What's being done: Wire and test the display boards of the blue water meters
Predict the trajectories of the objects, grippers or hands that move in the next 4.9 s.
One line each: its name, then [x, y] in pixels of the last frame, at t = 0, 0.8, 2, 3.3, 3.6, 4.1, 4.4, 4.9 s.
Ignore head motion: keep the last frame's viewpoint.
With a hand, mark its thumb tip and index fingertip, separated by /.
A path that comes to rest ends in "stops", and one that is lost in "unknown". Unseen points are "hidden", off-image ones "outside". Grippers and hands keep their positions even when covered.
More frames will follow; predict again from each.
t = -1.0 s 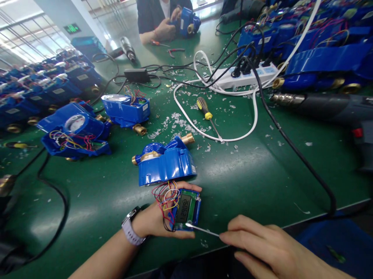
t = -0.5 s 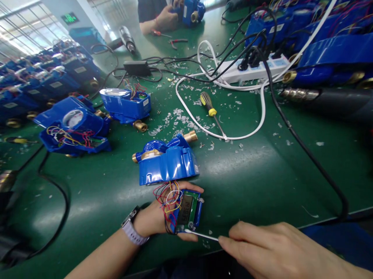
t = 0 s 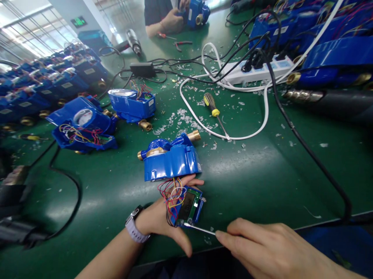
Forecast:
LCD display board in blue tray: [189, 208] [188, 209] [188, 213] [197, 218] [199, 220] [196, 217] [192, 215] [199, 217]
green-handled screwdriver: [214, 234] [210, 241] [203, 240] [212, 250] [212, 247] [207, 247] [202, 245] hidden
left hand: [188, 264]/[192, 176] [152, 196]/[189, 181] [163, 198]/[189, 188] [176, 210]/[199, 195] [181, 208]/[202, 196] [176, 202]/[198, 193] [167, 200]/[190, 190] [170, 202]/[198, 188]
right hand: [241, 233]/[220, 235] [241, 259]/[210, 244] [235, 265]/[202, 246] [247, 271]/[212, 252] [248, 273]/[211, 247] [223, 263]/[203, 251] [220, 263]/[197, 249] [217, 251]/[194, 226]

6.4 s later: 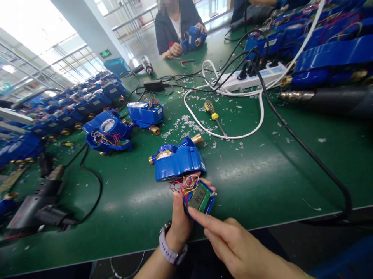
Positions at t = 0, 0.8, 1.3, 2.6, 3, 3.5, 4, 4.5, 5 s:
green-handled screwdriver: hidden hidden hidden hidden hidden [215, 211] [210, 216] [206, 220] [207, 220]
left hand: [173, 191]/[199, 177] [167, 183]/[194, 176] [166, 180]/[188, 178] [165, 180]/[194, 175] [162, 179]/[193, 174] [164, 178]/[192, 173] [163, 180]/[192, 176] stops
right hand: [208, 228]/[187, 209] [228, 230]/[192, 210] [219, 229]/[191, 205] [226, 232]/[191, 210] [217, 228]/[189, 207] [225, 218]/[202, 207] unknown

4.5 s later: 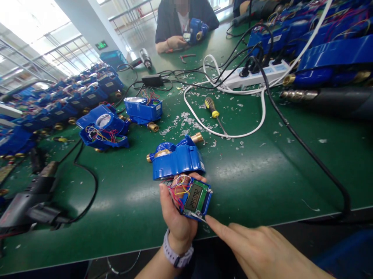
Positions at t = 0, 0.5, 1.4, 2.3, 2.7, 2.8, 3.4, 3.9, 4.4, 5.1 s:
LCD display board in blue tray: [197, 199] [199, 199] [201, 202] [200, 198] [201, 196] [201, 196] [201, 194] [200, 190] [200, 187] [201, 186]
green-handled screwdriver: [205, 221] [206, 221] hidden hidden hidden hidden hidden [214, 220] [207, 223] [208, 224]
left hand: [162, 182]/[192, 177] [165, 181]/[194, 176] [170, 182]/[201, 182] [162, 182]/[194, 177] [162, 179]/[193, 174] [163, 179]/[194, 174] [166, 189]/[193, 176] [168, 190]/[192, 176] [165, 186]/[190, 175] [163, 184]/[187, 170]
right hand: [249, 250]/[206, 219] [248, 246]/[206, 217] [241, 240]/[197, 222] [216, 237]/[188, 212] [212, 230]/[188, 208] [215, 231]/[189, 211] [232, 235]/[194, 212] [223, 231]/[194, 210] [205, 229]/[189, 206] [208, 223]/[191, 202]

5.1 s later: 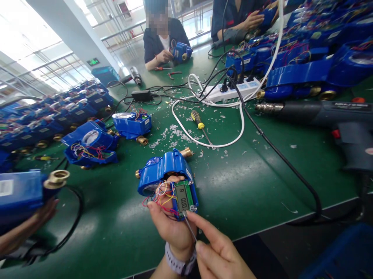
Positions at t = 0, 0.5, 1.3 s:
LCD display board in blue tray: [185, 198] [184, 206] [158, 247]
green-handled screwdriver: [195, 237] [210, 223] [203, 219]
left hand: [148, 200]/[171, 184] [147, 200]/[172, 185] [152, 268]/[162, 212]
right hand: [192, 236]/[180, 215] [204, 229]/[193, 220] [187, 226]/[184, 225]

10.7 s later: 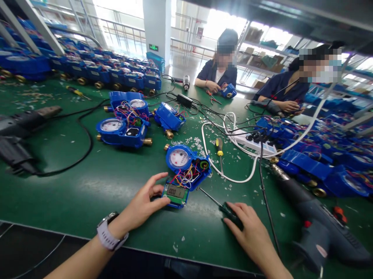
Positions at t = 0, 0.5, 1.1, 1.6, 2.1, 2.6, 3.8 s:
LCD display board in blue tray: [175, 195] [174, 195] [164, 194] [152, 195] [139, 200] [146, 198] [148, 195]
blue water meter body: [186, 164] [186, 164] [185, 165] [181, 167] [176, 172] stops
green-handled screwdriver: [223, 208] [205, 196] [186, 195] [186, 213] [165, 206] [169, 201] [171, 196]
left hand: [170, 197]/[167, 175] [168, 198]/[165, 181] [171, 225]/[163, 177] [155, 213]/[156, 180] [140, 218]/[146, 186] [149, 214]/[152, 184] [147, 212]/[156, 184]
right hand: [230, 216]/[229, 207] [196, 194]/[195, 205] [166, 196]/[164, 208] [187, 209]/[181, 209] [174, 219]/[164, 208] [179, 213]/[170, 203] [182, 202]/[175, 204]

